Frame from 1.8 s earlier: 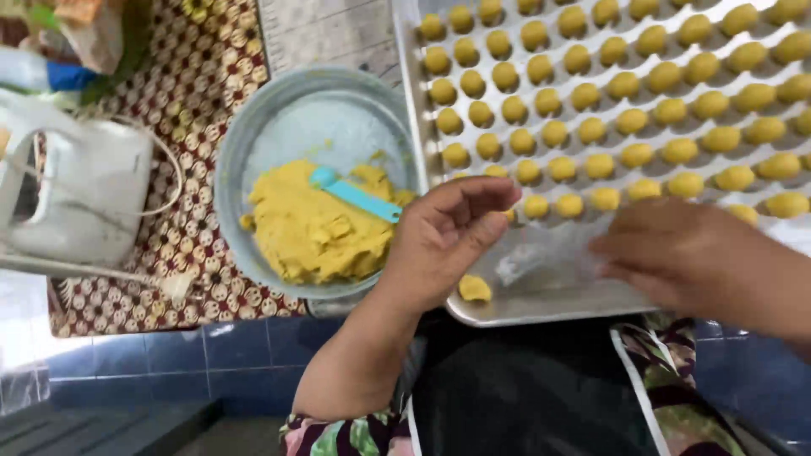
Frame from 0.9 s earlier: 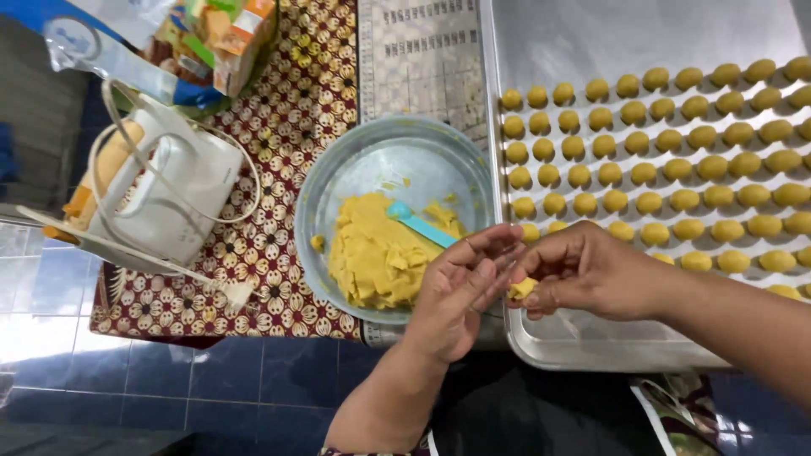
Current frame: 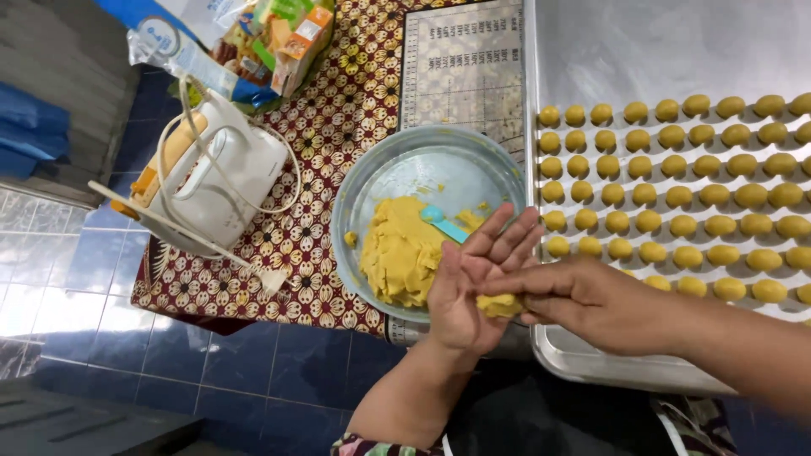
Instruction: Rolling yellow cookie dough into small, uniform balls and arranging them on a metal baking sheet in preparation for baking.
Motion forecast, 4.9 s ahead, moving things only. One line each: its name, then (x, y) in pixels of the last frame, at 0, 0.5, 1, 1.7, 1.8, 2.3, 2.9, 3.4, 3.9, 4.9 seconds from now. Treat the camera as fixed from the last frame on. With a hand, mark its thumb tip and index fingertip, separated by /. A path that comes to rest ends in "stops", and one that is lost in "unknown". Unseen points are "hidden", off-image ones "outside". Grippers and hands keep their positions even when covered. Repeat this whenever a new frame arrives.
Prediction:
small piece of yellow dough: (499, 305) (492, 307) (503, 307) (523, 305) (528, 305) (563, 319) (603, 334) hidden hidden hidden
left hand: (449, 244)/(512, 210) (448, 256)/(524, 218) (427, 238)/(502, 215) (441, 265)/(499, 216) (454, 253)/(544, 209) (473, 298)/(542, 234) (520, 261)/(638, 254) (521, 270)/(629, 257) (549, 270)/(674, 273) (516, 250)/(629, 239)
right hand: (517, 310)/(479, 283) (502, 316)/(492, 314) (469, 401)/(411, 289) (481, 429)/(439, 313) (501, 362)/(496, 228) (517, 442)/(490, 333) (562, 387)/(596, 236) (568, 422)/(579, 277) (592, 427)/(597, 279) outside/(536, 321)

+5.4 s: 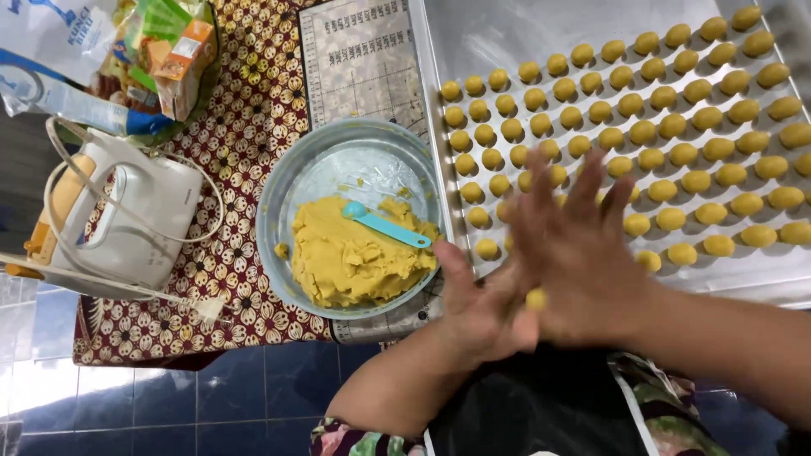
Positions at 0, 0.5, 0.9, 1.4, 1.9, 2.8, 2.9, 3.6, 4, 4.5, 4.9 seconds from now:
small piece of yellow dough: (536, 299) (528, 298) (522, 297) (509, 290) (553, 284) (601, 271) (600, 271) (608, 271) stops
left hand: (434, 246)/(561, 197) (450, 245)/(573, 219) (461, 252)/(569, 244) (451, 224)/(553, 204) (472, 227)/(553, 195) (582, 274)/(592, 258) (586, 278)/(596, 261) (588, 280)/(595, 263) (590, 278)/(601, 262) (480, 293)/(492, 261) (405, 282)/(350, 247)
right hand: (524, 361)/(501, 214) (495, 361)/(482, 214) (499, 349)/(486, 201) (556, 291)/(545, 187) (567, 311)/(532, 289) (605, 287)/(614, 274) (606, 288)/(620, 276) (616, 292)/(611, 262) (613, 287)/(617, 261) (541, 281)/(530, 255) (413, 252)/(399, 234)

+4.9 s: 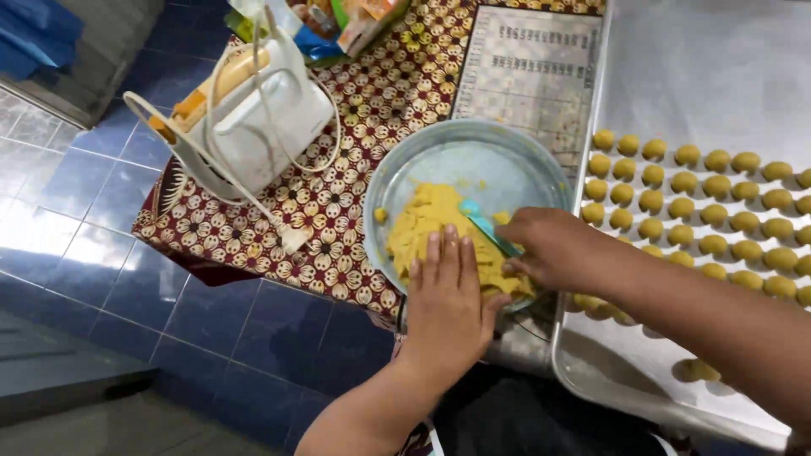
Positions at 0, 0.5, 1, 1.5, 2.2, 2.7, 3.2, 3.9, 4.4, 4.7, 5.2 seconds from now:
turquoise measuring spoon: (489, 229) (477, 180) (451, 197) (480, 220) (556, 272) (574, 281) (571, 291) (576, 289) (571, 301) (564, 295) (600, 248)
small piece of yellow dough: hidden hidden hidden hidden (538, 263) (552, 276) (546, 284) (545, 281) (546, 283) (538, 277) (549, 287)
left hand: (509, 295)/(468, 239) (528, 318)/(469, 242) (528, 321)/(469, 241) (529, 320)/(467, 240) (554, 273)/(551, 252) (555, 302)/(568, 249) (543, 269)/(540, 263) (560, 329)/(535, 249) (564, 293)/(566, 272) (550, 281)/(560, 254) (549, 291)/(568, 277)
right hand: (511, 269)/(502, 247) (491, 193)/(489, 176) (488, 203)/(469, 194) (527, 231)/(507, 225) (560, 289)/(560, 289) (566, 296)/(561, 305) (561, 309)/(563, 314) (569, 307)/(565, 310) (570, 321)/(567, 315) (567, 317)/(571, 309) (601, 270)/(591, 273)

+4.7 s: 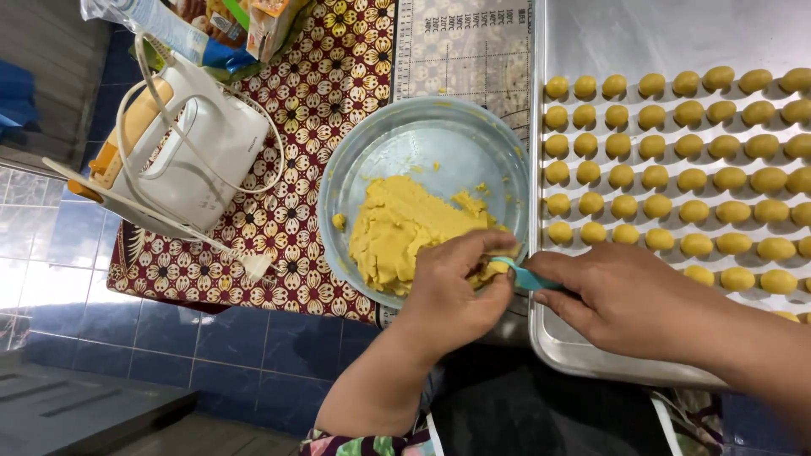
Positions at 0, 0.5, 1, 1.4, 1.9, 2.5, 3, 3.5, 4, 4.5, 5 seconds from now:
turquoise measuring spoon: (528, 279) (554, 223) (546, 222) (542, 225) (538, 227) (490, 226) (433, 201) (471, 243) (514, 257) (517, 282) (478, 182)
small piece of yellow dough: (494, 269) (501, 281) (553, 322) hidden hidden hidden (566, 312) stops
left hand: (506, 271)/(511, 241) (507, 282)/(527, 261) (578, 335)/(600, 318) (584, 339)/(599, 315) (615, 374)/(607, 303) (598, 380)/(590, 328) (448, 275)/(431, 253) (458, 271)/(440, 248) (473, 291)/(452, 247) (493, 282)/(484, 263) (469, 274)/(438, 239)
right hand: (538, 298)/(543, 288) (563, 245)/(556, 247) (550, 239)/(564, 252) (546, 245)/(564, 255) (542, 247)/(555, 253) (518, 244)/(524, 240) (462, 198)/(468, 201) (507, 249)/(506, 255) (522, 272)/(533, 279) (519, 297)/(530, 310) (510, 196)/(507, 193)

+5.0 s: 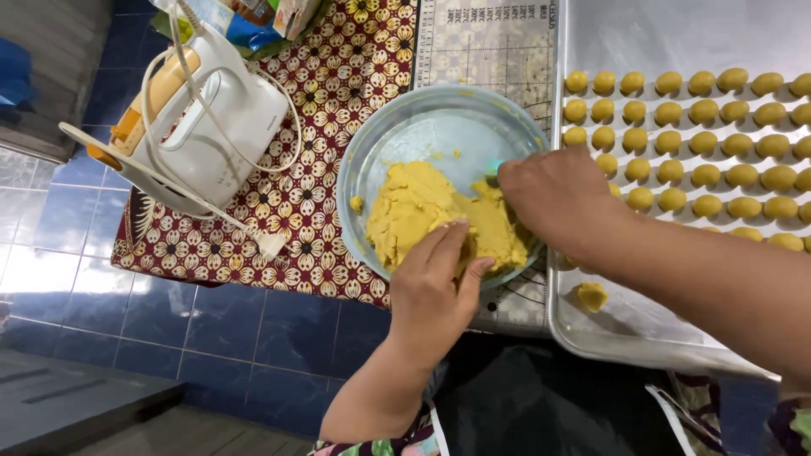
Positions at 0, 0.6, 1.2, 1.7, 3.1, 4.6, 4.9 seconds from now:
turquoise measuring spoon: (495, 172) (536, 245) (533, 262) (536, 228) (547, 217) (557, 212) (557, 212)
small piece of yellow dough: hidden (511, 250) (502, 253) (503, 223) (478, 252) hidden (642, 284)
left hand: (494, 255)/(464, 221) (465, 255)/(465, 219) (516, 257)/(520, 233) (508, 237)/(506, 209) (493, 247)/(502, 247) (603, 293)/(621, 198) (524, 213)/(669, 171)
right hand: (528, 187)/(524, 184) (543, 260)/(565, 276) (544, 283)/(556, 281) (553, 253)/(559, 248) (551, 239)/(556, 236) (595, 330)/(613, 177) (591, 341)/(647, 178)

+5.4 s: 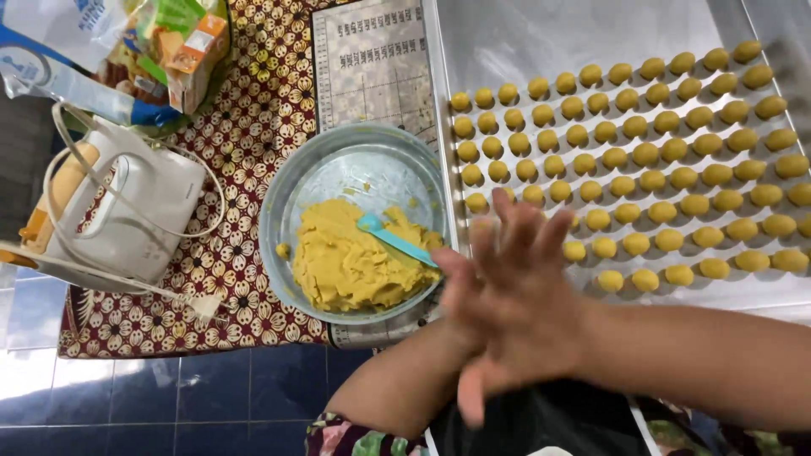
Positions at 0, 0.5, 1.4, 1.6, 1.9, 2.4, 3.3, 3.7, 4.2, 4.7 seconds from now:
left hand: (445, 333)/(458, 239) (420, 269)/(519, 185) (410, 237)/(503, 180) (441, 315)/(472, 221) (431, 287)/(505, 201) (439, 267)/(509, 205) (429, 286)/(471, 238) (437, 249)/(529, 209) (425, 238)/(498, 206) (440, 233)/(547, 213)
right hand: (480, 402)/(454, 279) (476, 361)/(459, 236) (483, 352)/(482, 204) (485, 323)/(498, 185) (497, 330)/(507, 198) (479, 402)/(456, 265) (472, 442)/(424, 326) (462, 436)/(416, 322) (455, 415)/(412, 316) (547, 278)/(539, 234)

